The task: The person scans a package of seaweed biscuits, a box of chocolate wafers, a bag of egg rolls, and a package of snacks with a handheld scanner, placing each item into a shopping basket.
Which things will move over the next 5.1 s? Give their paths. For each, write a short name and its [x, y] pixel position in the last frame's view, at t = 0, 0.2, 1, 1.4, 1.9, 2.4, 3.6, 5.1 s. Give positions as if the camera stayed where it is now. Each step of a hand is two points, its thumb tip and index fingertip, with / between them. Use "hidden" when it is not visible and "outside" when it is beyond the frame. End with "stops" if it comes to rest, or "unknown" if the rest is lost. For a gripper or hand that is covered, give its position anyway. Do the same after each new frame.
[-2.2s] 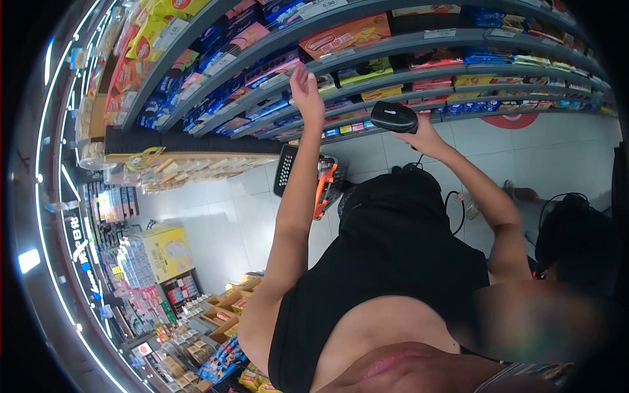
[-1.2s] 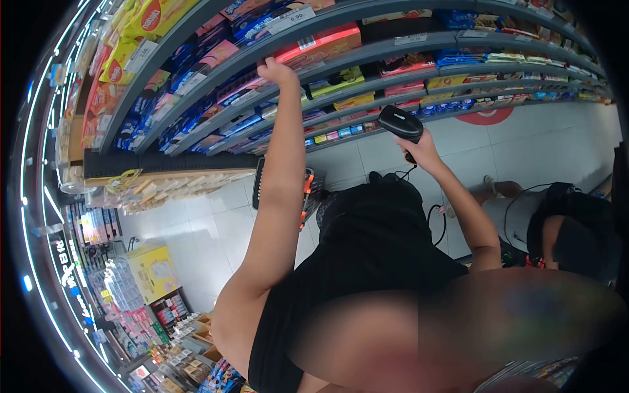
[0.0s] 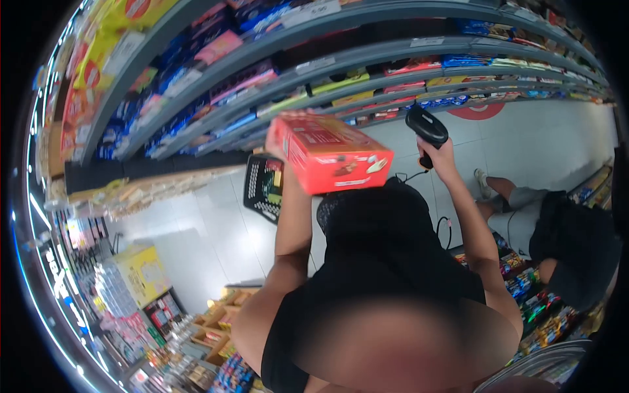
red-orange wafer box: [332, 152] [318, 183] [329, 211] [328, 215] [327, 218] [325, 221] stops
black handheld barcode scanner: [427, 126] [409, 130] [390, 187] [388, 199] [381, 206] [376, 207] [373, 210] [373, 203]
left hand: [274, 119]/[288, 117] [310, 138]/[319, 143] [343, 145]/[352, 164] [348, 148]/[357, 169] [345, 152]/[356, 173] [344, 153]/[354, 175] [333, 156]/[354, 180] [307, 187]/[331, 173]
right hand: [418, 140]/[420, 142] [404, 150]/[405, 146] [396, 205]/[388, 189] [394, 217]/[385, 197] [388, 224]/[377, 204] [386, 227]/[368, 198] [390, 229]/[363, 195] [387, 223]/[363, 188]

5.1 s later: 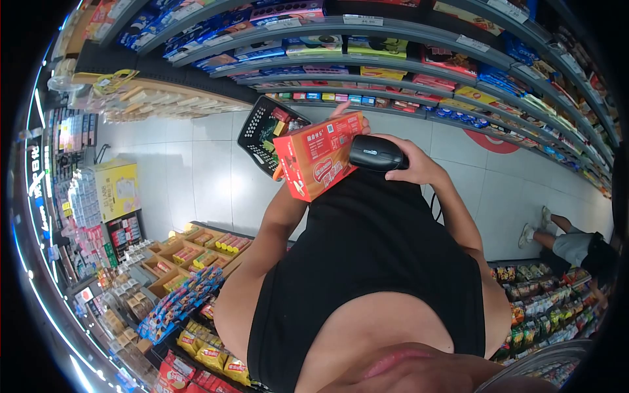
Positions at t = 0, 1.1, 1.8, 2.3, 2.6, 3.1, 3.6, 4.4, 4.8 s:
red-orange wafer box: [317, 155] [331, 143] [316, 106] [299, 107] [292, 149] [289, 165] stops
black handheld barcode scanner: [376, 153] [408, 125] [388, 123] [378, 132] [364, 142] [357, 150] [354, 157] stops
left hand: [316, 115]/[344, 113] [290, 130]/[303, 124] [282, 110]/[284, 104] [303, 112]/[325, 107] [307, 113]/[331, 111] [311, 116]/[335, 116] [313, 121]/[337, 122] stops
right hand: [385, 179]/[372, 136] [418, 146]/[409, 115] [396, 145]/[390, 112] [388, 157]/[377, 118] [376, 168]/[359, 125] [369, 177]/[350, 131] [365, 184]/[348, 139] stops

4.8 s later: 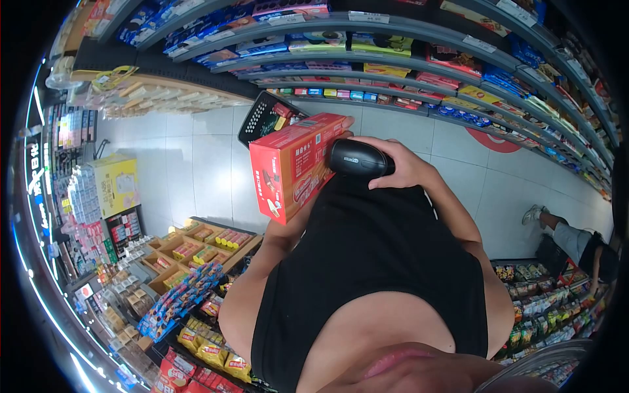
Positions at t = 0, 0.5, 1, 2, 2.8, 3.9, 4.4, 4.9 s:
red-orange wafer box: [295, 166] [296, 161] [296, 164] [303, 162] [298, 145] [301, 109] [251, 155] [257, 149]
black handheld barcode scanner: [358, 159] [364, 155] [362, 159] hidden [376, 152] [382, 143] [358, 137] [306, 123]
left hand: [316, 122]/[339, 125] [316, 122]/[339, 125] [314, 125]/[336, 128] [320, 124]/[341, 127] [325, 121]/[341, 125] [270, 129]/[283, 116] [240, 167]/[244, 155] [245, 156]/[251, 149]

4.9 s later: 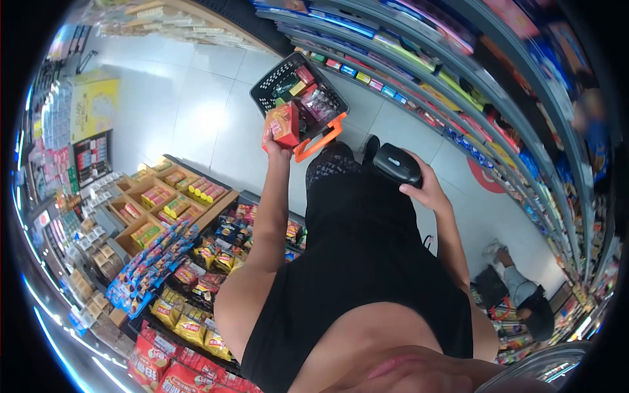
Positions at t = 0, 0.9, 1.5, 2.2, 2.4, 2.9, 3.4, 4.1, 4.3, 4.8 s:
red-orange wafer box: [283, 125] [289, 95] [305, 69] [291, 76] stops
black handheld barcode scanner: [397, 165] [368, 149] [366, 151] [352, 140] [352, 142] [366, 145] [380, 146] [377, 151] [378, 156] [410, 170]
black shopping basket with orange handle: [300, 100] [300, 100] [300, 100] [276, 90] [275, 90] [273, 91] [271, 96] [279, 95] [281, 94] [294, 99]
left hand: [269, 130]/[276, 123] [285, 90]/[273, 99] [300, 73]/[295, 75] [323, 125]/[325, 130] [330, 140]/[324, 139] [325, 125]/[320, 128] [314, 137]/[310, 138] [325, 134]/[320, 136] [325, 135]/[321, 135] [321, 135]/[313, 134]
right hand: [400, 189]/[401, 151] [365, 164]/[374, 139] [362, 163]/[373, 142] [348, 157]/[358, 129] [347, 158]/[360, 128] [363, 163]/[375, 134] [376, 164]/[388, 135] [372, 169]/[385, 139] [372, 173]/[387, 144] [401, 188]/[420, 159]

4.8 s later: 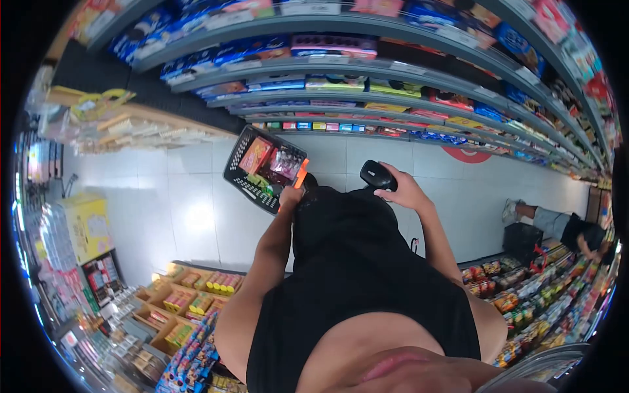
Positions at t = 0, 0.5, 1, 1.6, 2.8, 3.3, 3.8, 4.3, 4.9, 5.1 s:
black handheld barcode scanner: [378, 176] [457, 186] [482, 206] [514, 164] [551, 201] [555, 209] [564, 200] [571, 191] [578, 205] [579, 206]
black shopping basket with orange handle: [266, 167] [284, 170] [380, 182] [423, 149] [491, 178] [518, 179] [536, 171] [547, 177] [564, 199] [566, 198]
left hand: [301, 189]/[294, 191] [302, 188]/[294, 191] [389, 210]/[386, 198] [435, 170]/[434, 165] [496, 191]/[498, 182] [523, 198]/[521, 193] [543, 187]/[540, 185] [552, 189]/[552, 187] [567, 210]/[565, 204] [568, 209]/[567, 204]
right hand: [378, 193]/[382, 163] [451, 202]/[451, 197] [476, 215]/[476, 210] [511, 172]/[510, 165] [549, 205]/[549, 203] [553, 212]/[552, 211] [563, 201]/[563, 201] [570, 194]/[570, 193] [577, 208]/[576, 207] [578, 209]/[577, 207]

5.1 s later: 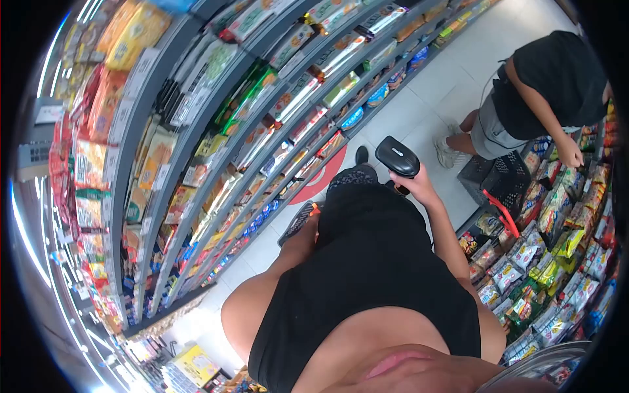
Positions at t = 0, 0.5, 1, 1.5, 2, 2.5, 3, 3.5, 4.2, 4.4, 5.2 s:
black handheld barcode scanner: [397, 157] [431, 89] [422, 18] outside outside outside outside outside outside outside outside
black shopping basket with orange handle: [300, 223] [333, 149] [350, 92] [382, 61] [381, 53] [388, 92] [408, 92] [414, 87] [415, 80] [427, 70] [457, 50]
left hand: [317, 241]/[318, 224] [340, 168]/[343, 155] [354, 115]/[353, 107] [410, 83]/[402, 77] [435, 64]/[424, 59] [387, 73]/[373, 79] [409, 78]/[394, 89] [428, 79]/[420, 86] [438, 74]/[437, 81] [443, 64]/[442, 73] [466, 48]/[460, 52]
right hand: [390, 176]/[393, 168] [423, 101]/[424, 94] [435, 25]/[420, 19] outside outside outside outside outside outside outside outside

